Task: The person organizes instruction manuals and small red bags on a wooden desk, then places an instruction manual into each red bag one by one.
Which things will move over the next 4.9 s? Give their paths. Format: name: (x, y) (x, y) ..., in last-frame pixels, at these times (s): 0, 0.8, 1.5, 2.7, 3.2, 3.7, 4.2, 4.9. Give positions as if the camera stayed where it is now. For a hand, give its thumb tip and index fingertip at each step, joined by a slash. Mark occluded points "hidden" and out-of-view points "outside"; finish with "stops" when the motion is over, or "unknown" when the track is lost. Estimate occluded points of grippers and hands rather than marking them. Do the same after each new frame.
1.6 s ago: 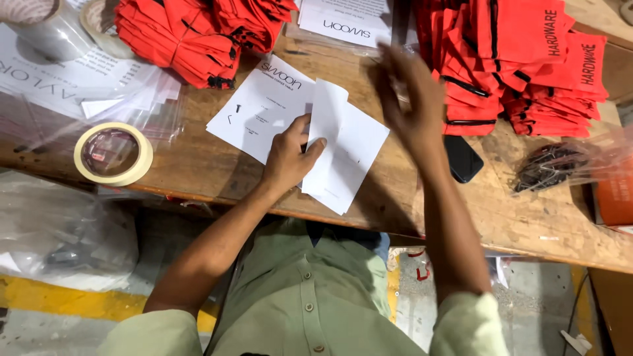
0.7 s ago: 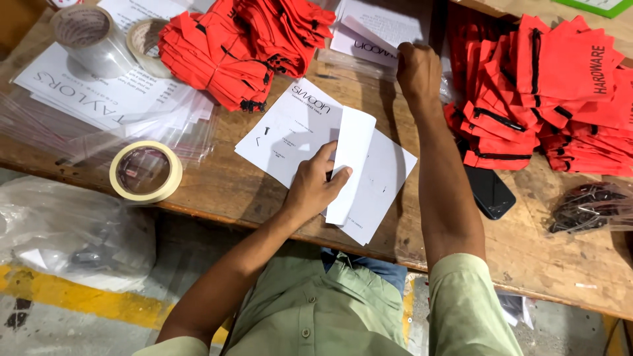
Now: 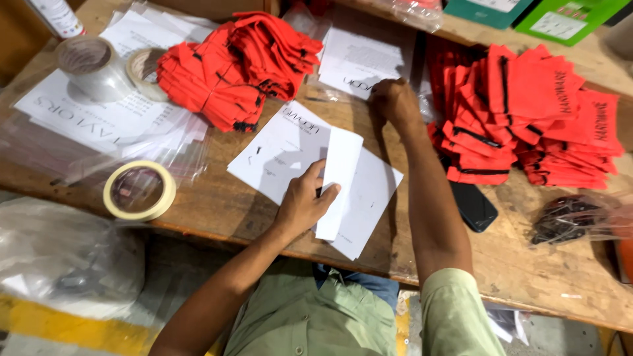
white printed text sheet: (363, 59) (363, 56) (361, 61) (391, 49) (340, 104) (369, 103) (344, 109) (346, 104)
folded white instruction manual: (352, 194) (353, 192) (349, 195) (354, 195) (347, 212) (344, 213) (341, 212) (340, 208)
left hand: (339, 187)/(332, 162) (336, 187)/(329, 162) (334, 189)/(326, 163) (339, 185)/(331, 157) (338, 180)/(327, 163) (335, 180)/(325, 149) (333, 177)/(324, 155) (332, 175)/(318, 155)
right hand: (377, 95)/(373, 91) (369, 97)/(375, 86) (371, 87)/(374, 90) (391, 100)/(393, 99) (358, 178)/(357, 170) (357, 179)/(355, 167) (357, 182)/(356, 169) (359, 180)/(350, 155)

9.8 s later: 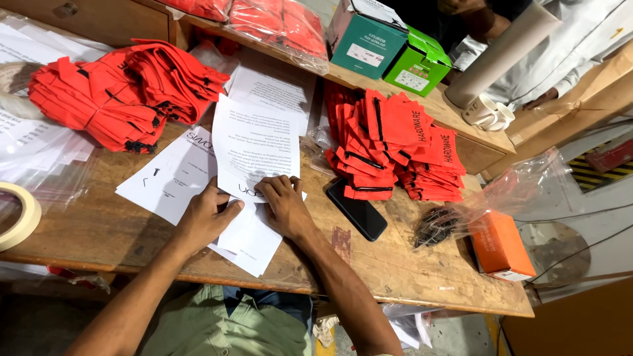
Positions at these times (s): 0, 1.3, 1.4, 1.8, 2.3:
left hand: (241, 203)/(231, 182) (242, 203)/(237, 199) (243, 202)/(237, 198) (242, 203)/(238, 193) (241, 203)/(229, 180)

